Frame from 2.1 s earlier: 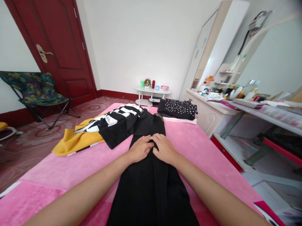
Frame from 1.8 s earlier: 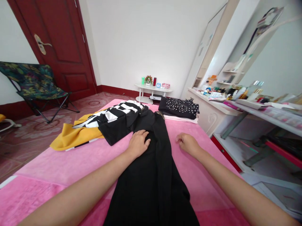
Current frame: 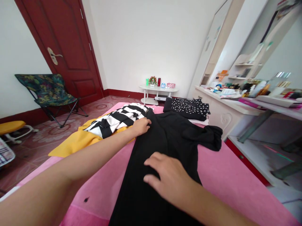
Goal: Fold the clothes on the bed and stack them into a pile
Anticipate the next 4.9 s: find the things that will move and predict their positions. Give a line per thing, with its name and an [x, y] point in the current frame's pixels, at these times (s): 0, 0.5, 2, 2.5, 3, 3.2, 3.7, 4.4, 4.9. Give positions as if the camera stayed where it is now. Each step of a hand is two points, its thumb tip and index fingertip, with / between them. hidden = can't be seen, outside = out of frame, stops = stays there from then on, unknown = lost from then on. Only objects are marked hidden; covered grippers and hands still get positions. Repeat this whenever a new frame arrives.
black top with orange lining and gold-patterned trim: [163, 154] [165, 162] [162, 164] [159, 171] [160, 178] [160, 173] [162, 170] [167, 165] [167, 168]
left hand: [149, 126]/[151, 123] [147, 123]/[145, 122] [148, 121]/[150, 119] [154, 136]/[151, 127] [153, 156]/[152, 142] [152, 159]/[151, 143] [166, 144]/[164, 137] [165, 148]/[167, 141] [165, 148]/[166, 141]
right hand: [146, 177]/[144, 164] [128, 208]/[127, 198] outside/[120, 212] outside outside outside [182, 172]/[174, 170] [208, 136]/[214, 135] [209, 141]/[215, 140]

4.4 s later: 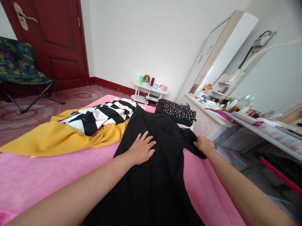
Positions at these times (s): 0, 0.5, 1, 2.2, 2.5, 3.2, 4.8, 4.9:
black top with orange lining and gold-patterned trim: [153, 166] [153, 169] [155, 175] [151, 174] [147, 172] [139, 156] [138, 195] [138, 197]
left hand: [155, 151]/[157, 143] [155, 151]/[156, 143] [154, 152]/[159, 148] [143, 118]/[149, 119] [141, 106]/[146, 108] [146, 120]/[141, 117] [154, 146]/[155, 136] [154, 145]/[155, 136]
right hand: [193, 141]/[197, 141] [193, 146]/[198, 145] [184, 104]/[193, 105] [202, 211]/[191, 184] [185, 218]/[179, 184] [141, 160]/[143, 143] [183, 204]/[173, 206] outside

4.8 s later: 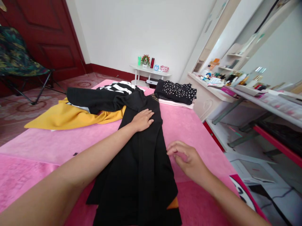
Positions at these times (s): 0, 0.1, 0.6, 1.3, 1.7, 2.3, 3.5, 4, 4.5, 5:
black top with orange lining and gold-patterned trim: [142, 157] [141, 158] [143, 157] [142, 150] [140, 141] [139, 137] [142, 140] [140, 130] [141, 122] [144, 122]
left hand: [153, 120]/[154, 113] [153, 120]/[154, 113] [155, 119]/[154, 110] [151, 119]/[153, 111] [142, 113]/[147, 111] [104, 99]/[100, 90] [161, 125]/[162, 124] [160, 134]/[156, 130] [162, 133]/[157, 133] [160, 131]/[158, 121]
right hand: [175, 156]/[166, 157] [181, 175]/[173, 175] [197, 201]/[189, 200] [152, 113]/[149, 108] [149, 113]/[148, 109] [149, 113]/[148, 109] [155, 112]/[155, 107] [151, 103]/[151, 105] [158, 91]/[158, 91] [157, 97]/[159, 94]

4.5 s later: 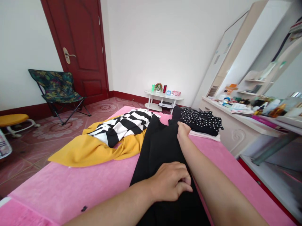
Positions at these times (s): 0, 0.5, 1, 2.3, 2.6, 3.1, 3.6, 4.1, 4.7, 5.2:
black top with orange lining and gold-patterned trim: [160, 160] [163, 160] [161, 157] [169, 204] [174, 209] [171, 201] [172, 164] [164, 160] [166, 162] [177, 153]
left hand: [195, 191]/[188, 187] [190, 184]/[183, 164] [189, 183]/[185, 163] outside outside outside unknown
right hand: [177, 121]/[177, 121] [176, 127]/[177, 124] [167, 124]/[166, 126] outside outside outside [197, 160]/[190, 154] [184, 144]/[181, 145] [177, 136]/[179, 134] [209, 172]/[201, 159]

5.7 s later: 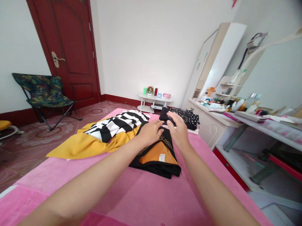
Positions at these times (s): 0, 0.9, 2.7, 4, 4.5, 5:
black top with orange lining and gold-patterned trim: [156, 151] [150, 148] [161, 143] [153, 151] stops
left hand: [160, 132]/[162, 125] [135, 133]/[137, 132] [147, 143]/[148, 142] [155, 134]/[153, 127] stops
right hand: [168, 125]/[165, 118] [141, 159]/[142, 142] [164, 129]/[166, 125] [168, 130]/[167, 134] [164, 150]/[164, 151] [163, 142]/[161, 142]

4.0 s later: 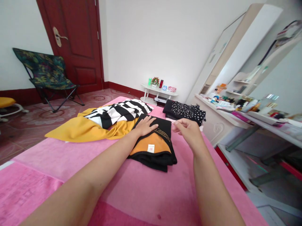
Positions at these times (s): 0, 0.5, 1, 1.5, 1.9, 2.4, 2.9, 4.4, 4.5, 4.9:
black top with orange lining and gold-patterned trim: [155, 142] [153, 142] [154, 143] [153, 143] [154, 142] [152, 142] [157, 142] [198, 140] [193, 129] [183, 107]
left hand: [159, 125]/[157, 118] [157, 125]/[155, 118] [157, 124]/[155, 118] [160, 131]/[155, 119] [160, 141]/[154, 124] [140, 141]/[139, 138] [145, 145]/[148, 140] [156, 136]/[156, 130] stops
right hand: [174, 122]/[173, 126] [166, 142]/[167, 143] [166, 134]/[164, 134] unknown

